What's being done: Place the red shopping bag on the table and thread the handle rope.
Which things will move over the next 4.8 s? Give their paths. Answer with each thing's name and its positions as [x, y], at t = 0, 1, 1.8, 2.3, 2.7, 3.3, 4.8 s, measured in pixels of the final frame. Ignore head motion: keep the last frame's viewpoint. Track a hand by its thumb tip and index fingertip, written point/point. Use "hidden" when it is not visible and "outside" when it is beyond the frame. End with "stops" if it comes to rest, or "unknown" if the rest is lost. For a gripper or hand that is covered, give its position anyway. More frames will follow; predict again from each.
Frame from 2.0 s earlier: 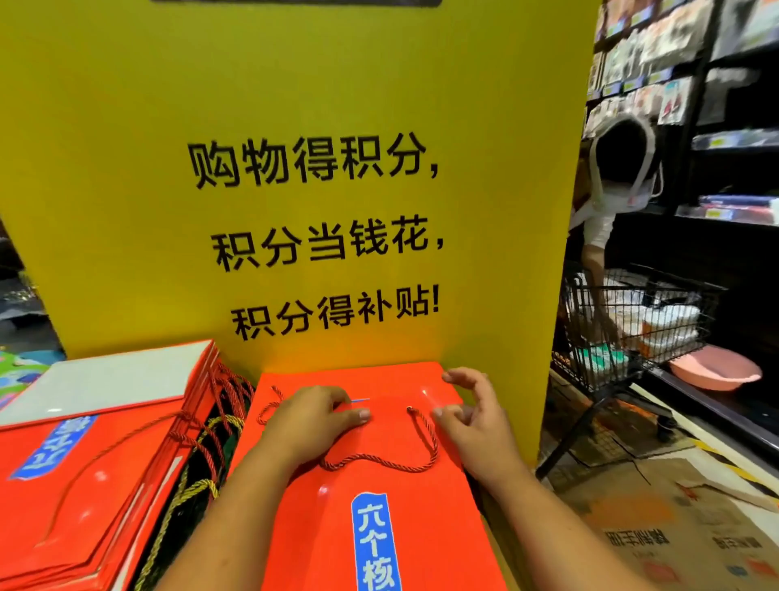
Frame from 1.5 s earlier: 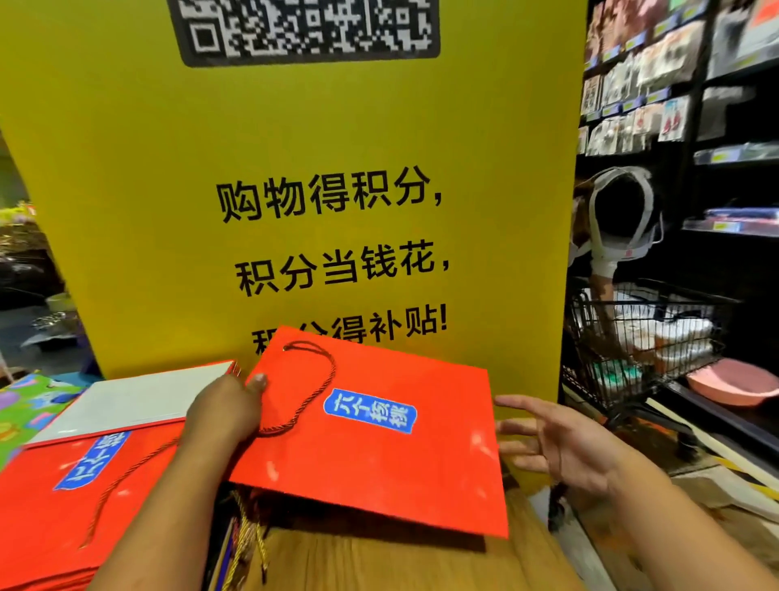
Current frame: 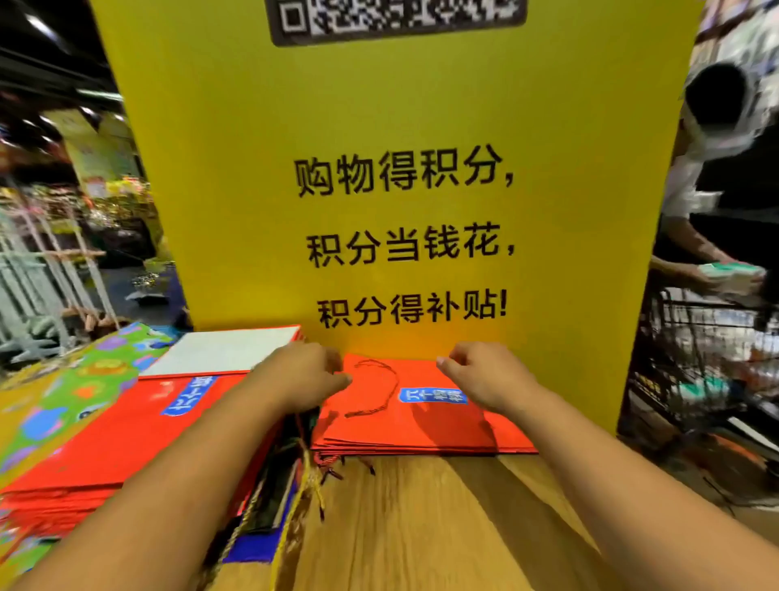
red paper shopping bag with rope handles: [426, 405] [358, 407] stops
red paper shopping bag with rope handles: [170, 408] [293, 385] [455, 445] [456, 449] [454, 448] [451, 441] [446, 443]
left hand: [340, 379]/[329, 373] [227, 492]/[236, 440] [409, 516]/[401, 466] [414, 531]/[414, 479] [416, 535]/[416, 479] [414, 528]/[395, 503] [402, 501]/[398, 491]
right hand: [431, 358]/[447, 368] [377, 404]/[376, 405] [513, 477]/[511, 438] [471, 433]/[472, 433] [460, 306]/[431, 292] [427, 465]/[414, 455] [418, 495]/[410, 503]

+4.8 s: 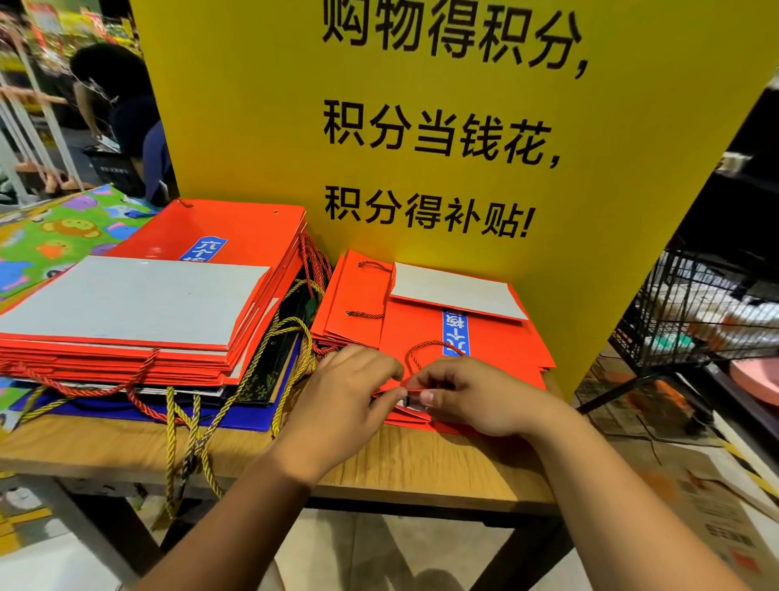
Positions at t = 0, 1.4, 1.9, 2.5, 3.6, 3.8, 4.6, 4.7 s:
left hand: [403, 395]/[400, 385] [388, 382]/[381, 399] [385, 388]/[378, 391] [380, 413]/[386, 399] [388, 366]/[388, 378] [396, 392]/[408, 379] [392, 417]/[422, 363] [392, 406]/[422, 363]
right hand: [418, 392]/[409, 398] [401, 378]/[395, 361] [400, 387]/[397, 369] [397, 384]/[394, 362] [409, 407]/[405, 385] [428, 385]/[425, 391] [597, 308]/[613, 344] [585, 296]/[608, 322]

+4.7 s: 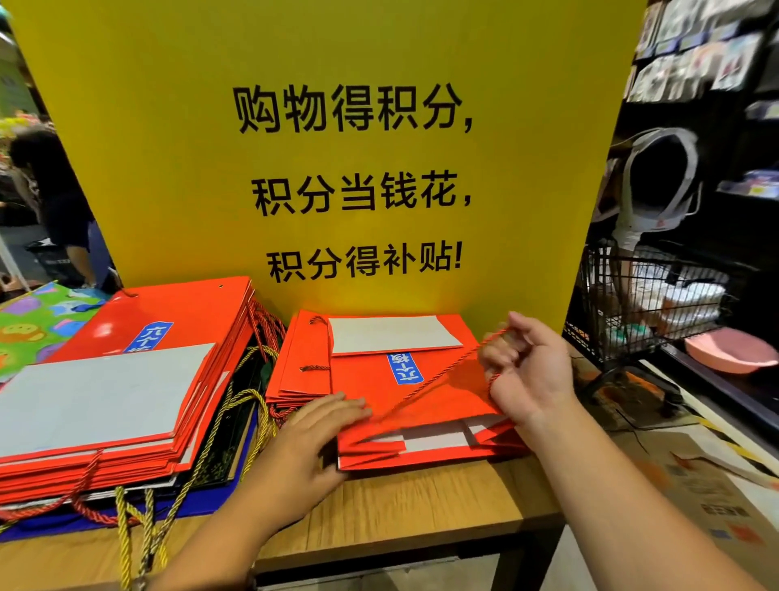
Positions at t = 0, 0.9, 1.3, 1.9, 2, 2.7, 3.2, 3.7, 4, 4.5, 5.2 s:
red paper shopping bag with rope handles: [411, 384] [397, 281] [417, 408] [403, 429] [399, 426] [388, 408] [387, 419] [391, 427] [389, 423] [390, 424] [393, 431]
left hand: [350, 458]/[371, 409] [271, 172]/[256, 147] [359, 333]/[331, 298] [347, 347]/[332, 321] [339, 338]/[330, 317] [334, 339]/[324, 324] [322, 331]/[323, 318] [327, 330]/[330, 320] [327, 333]/[332, 321] [348, 350]/[336, 330] [344, 355]/[332, 350]
right hand: [501, 319]/[524, 338] [524, 211]/[524, 183] [462, 334]/[473, 292] [391, 343]/[392, 347] [381, 307]/[380, 311] [347, 319]/[346, 305] [351, 339]/[348, 339] [345, 341]/[345, 338] [341, 351]/[341, 344] [367, 323]/[362, 323] [350, 342]/[344, 340]

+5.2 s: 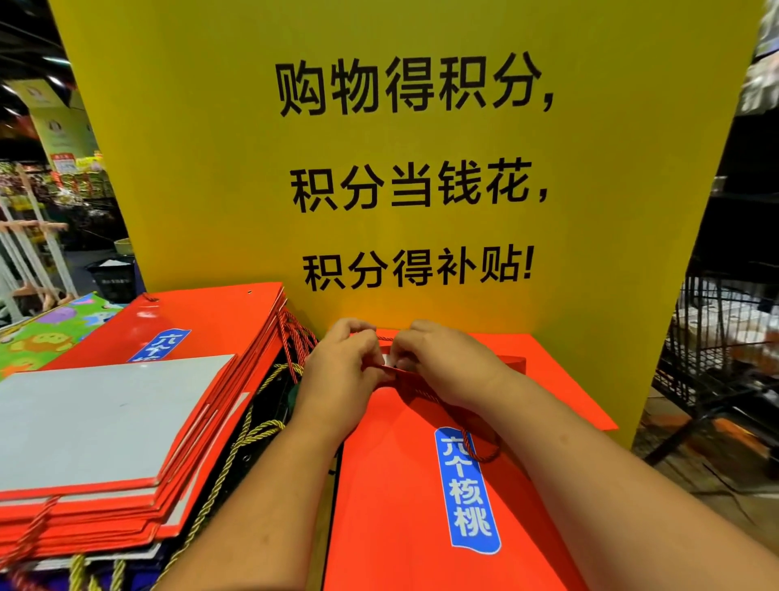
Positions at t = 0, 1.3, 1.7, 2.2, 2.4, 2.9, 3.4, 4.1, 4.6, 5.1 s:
red paper shopping bag with rope handles: [456, 485] [467, 482] [461, 480] [466, 487] [468, 488] [477, 480] [549, 337] [490, 397] [525, 413] [481, 354]
left hand: [392, 378]/[377, 370] [382, 358]/[378, 333] [375, 355]/[373, 327] [364, 343]/[360, 322] [356, 338]/[351, 318] [360, 318]/[364, 297] [318, 282]/[288, 264] [404, 345]/[408, 331] [376, 314]/[381, 307] [407, 351]/[411, 346]
right hand: [399, 362]/[391, 359] [534, 300]/[527, 293] [478, 287]/[478, 302] [401, 422]/[417, 427] [418, 430]/[431, 422] [512, 343]/[521, 340] [628, 322]/[605, 258] [424, 415]/[430, 418] [600, 359]/[594, 360] [531, 402]/[527, 417]

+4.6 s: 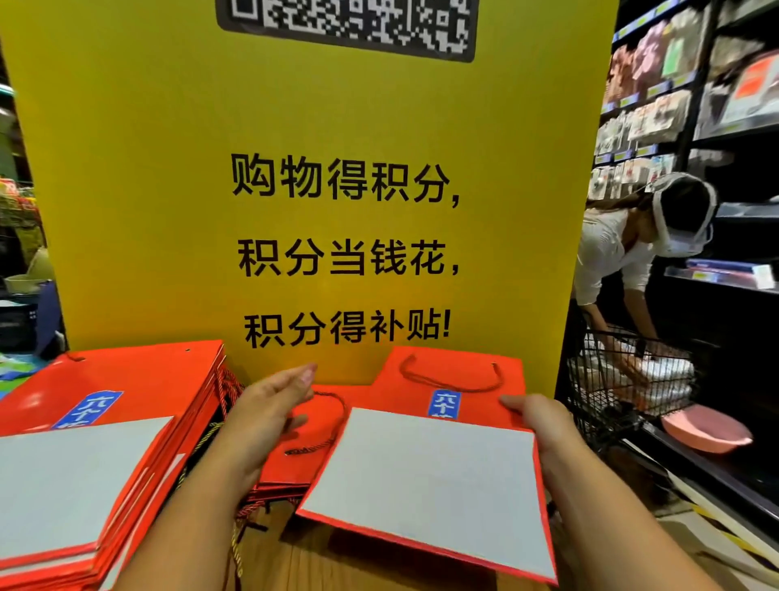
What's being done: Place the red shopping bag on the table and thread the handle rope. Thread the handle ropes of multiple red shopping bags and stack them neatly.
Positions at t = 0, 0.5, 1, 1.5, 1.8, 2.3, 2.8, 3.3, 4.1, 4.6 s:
red paper shopping bag with rope handles: [438, 457] [398, 411] [387, 423] [382, 424] [379, 423] [380, 433] [398, 425] [291, 475] stops
red paper shopping bag with rope handles: [79, 436] [79, 436] [79, 436] [79, 436] [79, 436] [79, 436] [79, 436] [79, 434] [311, 435] [368, 406]
left hand: [312, 375]/[318, 367] [339, 407]/[344, 402] [331, 410]/[308, 399] [320, 421]/[299, 406] [309, 419]/[292, 415] [340, 427]/[317, 398] [313, 415]/[311, 418] outside [222, 374]/[199, 372] [289, 360]/[278, 374]
right hand: [497, 407]/[493, 408] [442, 447]/[439, 461] [426, 434]/[425, 409] [443, 420]/[461, 393] [434, 432]/[446, 419] [405, 425]/[419, 395] [427, 413]/[430, 415] [127, 430]/[171, 467] [386, 422]/[386, 399] [457, 397]/[447, 370]

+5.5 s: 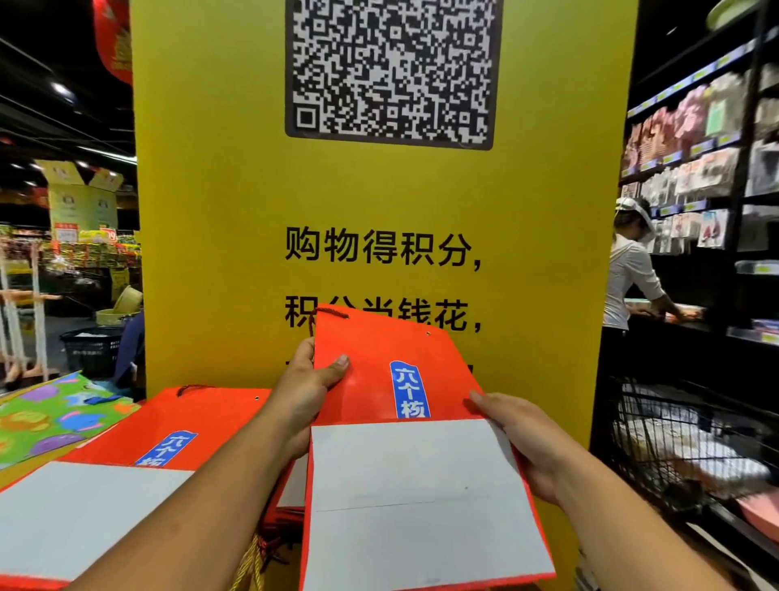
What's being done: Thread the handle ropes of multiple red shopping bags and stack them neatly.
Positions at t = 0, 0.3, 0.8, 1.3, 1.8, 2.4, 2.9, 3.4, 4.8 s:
red paper shopping bag with rope handles: [411, 445] [421, 418] [449, 474] [384, 560] [379, 584] outside outside stops
left hand: [349, 356]/[343, 343] [348, 332]/[342, 315] [357, 343]/[339, 334] [389, 406]/[389, 412] [361, 449]/[375, 450] [409, 479]/[400, 470] [387, 466]/[392, 475] [406, 459]/[392, 476] [419, 473]/[419, 468]
right hand: [463, 401]/[457, 409] [472, 365]/[479, 349] [506, 443]/[501, 434] [440, 540]/[478, 542] [416, 465]/[416, 451] [424, 469]/[415, 457] [426, 465]/[416, 456] stops

